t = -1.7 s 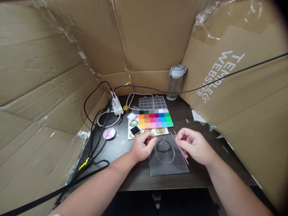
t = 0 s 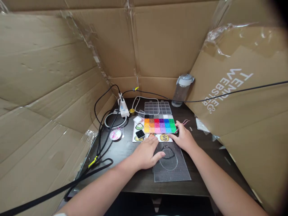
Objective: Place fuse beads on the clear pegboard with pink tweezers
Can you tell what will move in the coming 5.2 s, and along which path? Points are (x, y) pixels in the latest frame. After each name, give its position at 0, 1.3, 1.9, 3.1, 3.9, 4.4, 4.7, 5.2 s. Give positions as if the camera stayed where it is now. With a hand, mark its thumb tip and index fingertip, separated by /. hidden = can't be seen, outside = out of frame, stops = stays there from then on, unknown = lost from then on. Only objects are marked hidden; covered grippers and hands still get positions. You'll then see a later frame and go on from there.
pink tweezers: (181, 126) (196, 192) (232, 213) (235, 191) (237, 192) (234, 190) (214, 181) (196, 175)
clear square pegboard: (170, 162) (174, 181) (193, 184) (199, 164) (200, 164) (199, 162) (189, 161) (176, 161)
black bead bracelet with clear cord: (167, 152) (172, 169) (189, 168) (197, 156) (198, 155) (197, 154) (185, 151) (175, 151)
printed bead pattern sheet: (152, 133) (154, 144) (154, 149) stops
small box of black beads: (140, 134) (141, 146) (140, 153) (142, 156) stops
left hand: (164, 154)/(160, 142) (165, 168)/(162, 152) (164, 184)/(162, 161) (167, 165)/(165, 158) (181, 165)/(178, 158) (176, 159)/(174, 155) (158, 163)/(156, 159) (159, 169)/(157, 163)
right hand: (169, 134)/(174, 125) (187, 200)/(183, 200) (207, 202)/(203, 202) (211, 182)/(212, 183) (211, 182)/(212, 182) (211, 182)/(212, 181) (203, 180)/(197, 175) (191, 176)/(183, 171)

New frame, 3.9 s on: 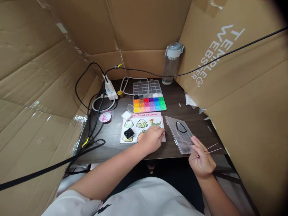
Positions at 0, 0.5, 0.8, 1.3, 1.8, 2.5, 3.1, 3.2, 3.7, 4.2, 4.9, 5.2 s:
pink tweezers: (209, 150) (208, 150) (193, 146) (170, 146) (167, 141) (177, 138) (171, 126) (169, 126) (165, 127) (164, 127) stops
clear square pegboard: (181, 134) (181, 132) (172, 132) (161, 133) (159, 133) (160, 133) (160, 132) stops
black bead bracelet with clear cord: (181, 127) (181, 126) (170, 125) (161, 126) (159, 126) stops
left hand: (166, 137)/(164, 132) (160, 132)/(160, 130) (142, 137)/(142, 134) (143, 141)/(143, 137) (144, 141)/(143, 137) (148, 142)/(146, 139) (150, 142)/(150, 142) (151, 142)/(151, 142) (151, 142)/(151, 141) (152, 143)/(152, 142) (149, 139)/(148, 140) (151, 145)/(150, 146)
right hand: (191, 146)/(190, 146) (190, 146)/(190, 145) (183, 146)/(178, 142) (173, 144)/(167, 141) (166, 149)/(165, 141) (170, 147)/(170, 136) (174, 132)/(174, 122) (173, 132)/(173, 122) (171, 133)/(169, 127) (169, 132)/(167, 126) (170, 131)/(169, 127) (170, 135)/(170, 128)

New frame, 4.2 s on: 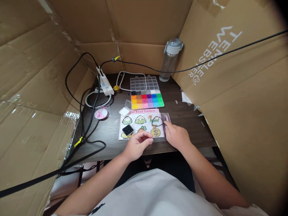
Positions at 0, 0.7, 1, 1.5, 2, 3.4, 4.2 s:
pink tweezers: (167, 123) (168, 122) (168, 122) (178, 123) (180, 122) (180, 122) (185, 119)
clear square pegboard: (159, 127) (160, 126) (160, 126) (167, 127) (167, 127) (176, 125) (175, 125)
black bead bracelet with clear cord: (158, 122) (157, 121) (158, 121) (165, 122) (165, 121) (172, 121) (174, 121)
printed bead pattern sheet: (141, 124) (141, 124) (141, 124) (141, 124) (141, 124) (135, 126) (135, 126)
small box of black beads: (128, 130) (128, 130) (128, 130) (128, 130) (128, 130) (121, 131) (121, 131)
left hand: (153, 139)/(152, 138) (149, 136)/(148, 136) (152, 140)/(151, 142) (159, 142)/(157, 143) (150, 137)/(149, 138) (143, 135)/(142, 136) (152, 137)/(150, 138)
right hand: (167, 128)/(165, 122) (168, 127)/(167, 123) (169, 131)/(168, 124) (176, 131)/(176, 124) (174, 134)/(181, 123) (160, 143)/(157, 142) (178, 132)/(186, 120)

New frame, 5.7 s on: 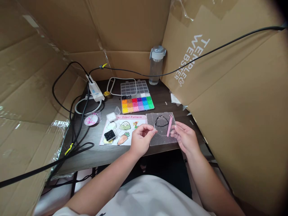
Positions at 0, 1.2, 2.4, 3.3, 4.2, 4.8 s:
left hand: (154, 128)/(153, 129) (150, 129)/(148, 132) (146, 135)/(146, 135) (147, 133)/(146, 134) (147, 144)/(154, 142) (137, 142)/(142, 141)
right hand: (174, 126)/(175, 123) (175, 123)/(162, 128) (167, 132)/(166, 137) (169, 131)/(167, 130) (160, 137)/(160, 134) (181, 120)/(183, 120)

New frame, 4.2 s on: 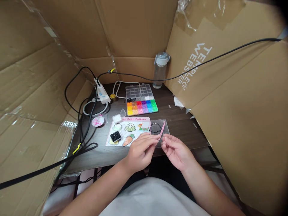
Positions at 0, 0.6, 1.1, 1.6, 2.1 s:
left hand: (153, 145)/(160, 142) (143, 142)/(148, 141) (143, 139)/(147, 140) (142, 141)/(146, 142) (143, 140)/(146, 142)
right hand: (165, 138)/(165, 135) (185, 122)/(187, 122) (186, 121)/(186, 122) (188, 120)/(186, 127) (190, 119)/(187, 127)

